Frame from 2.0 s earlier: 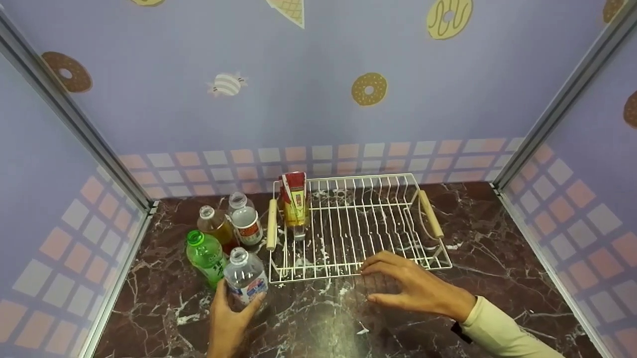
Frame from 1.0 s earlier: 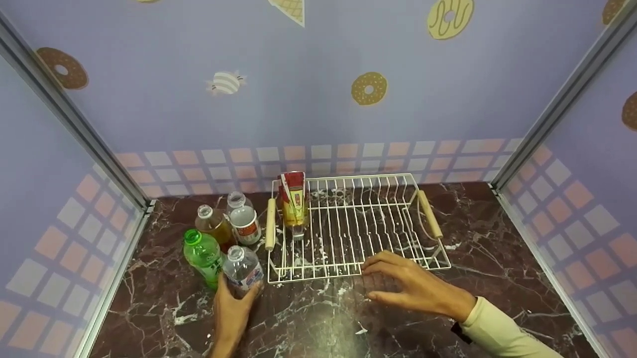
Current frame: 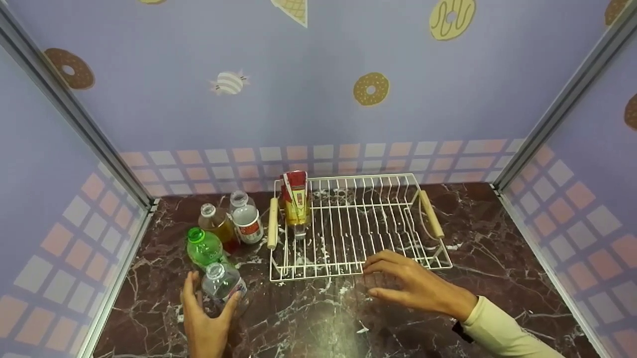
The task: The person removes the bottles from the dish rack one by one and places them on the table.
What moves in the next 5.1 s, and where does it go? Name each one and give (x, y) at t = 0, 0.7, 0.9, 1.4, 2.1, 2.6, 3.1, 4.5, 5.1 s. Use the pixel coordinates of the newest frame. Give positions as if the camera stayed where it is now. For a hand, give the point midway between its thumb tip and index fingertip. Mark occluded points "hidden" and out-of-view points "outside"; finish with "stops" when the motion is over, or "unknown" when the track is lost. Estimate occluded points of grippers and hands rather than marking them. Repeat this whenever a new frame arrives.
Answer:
left hand: (211, 278) (224, 249) (240, 247) (276, 250) (295, 256) (289, 257) (280, 252) stops
right hand: (363, 279) (367, 275) (368, 270) (373, 262) (377, 260) (379, 261) (378, 250) (356, 202) (329, 203)

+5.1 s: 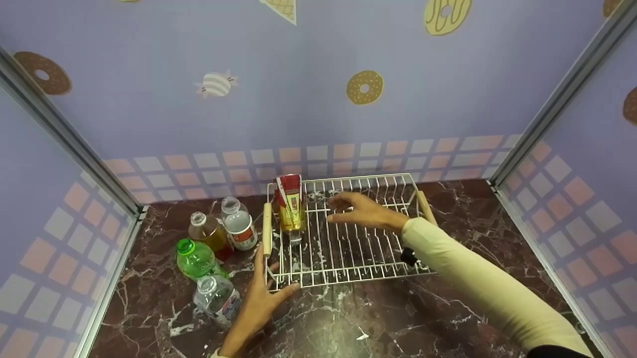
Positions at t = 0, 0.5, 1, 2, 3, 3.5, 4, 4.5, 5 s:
bottle with red and yellow label: (290, 206) (290, 206) (290, 206) (287, 201) (322, 195) (331, 203) (344, 209) (353, 220) (356, 229)
right hand: (324, 207) (307, 208) (298, 206) (285, 212) (322, 207) (333, 216) (347, 223) (359, 234) (367, 237)

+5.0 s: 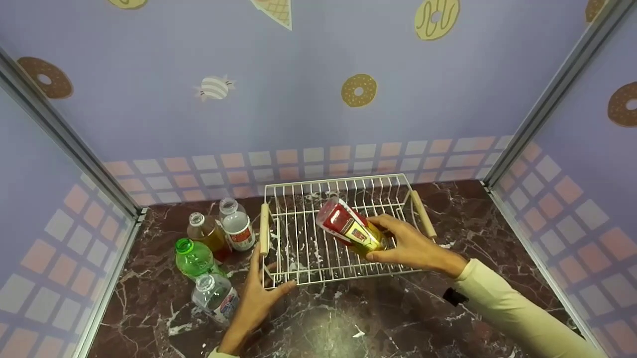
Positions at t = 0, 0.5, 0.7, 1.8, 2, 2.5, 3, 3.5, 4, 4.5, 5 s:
bottle with red and yellow label: (350, 228) (350, 243) (350, 246) (347, 263) (345, 270) (344, 283) (348, 294) (348, 301) (343, 300) (336, 304) (337, 305)
left hand: (273, 257) (274, 259) (277, 259) (312, 265) (317, 268) (332, 277) (345, 292) (347, 299) (341, 299) (333, 302) (335, 301)
right hand: (362, 236) (366, 237) (366, 238) (362, 252) (360, 257) (356, 270) (351, 286) (347, 297) (349, 288) (352, 281) (357, 279)

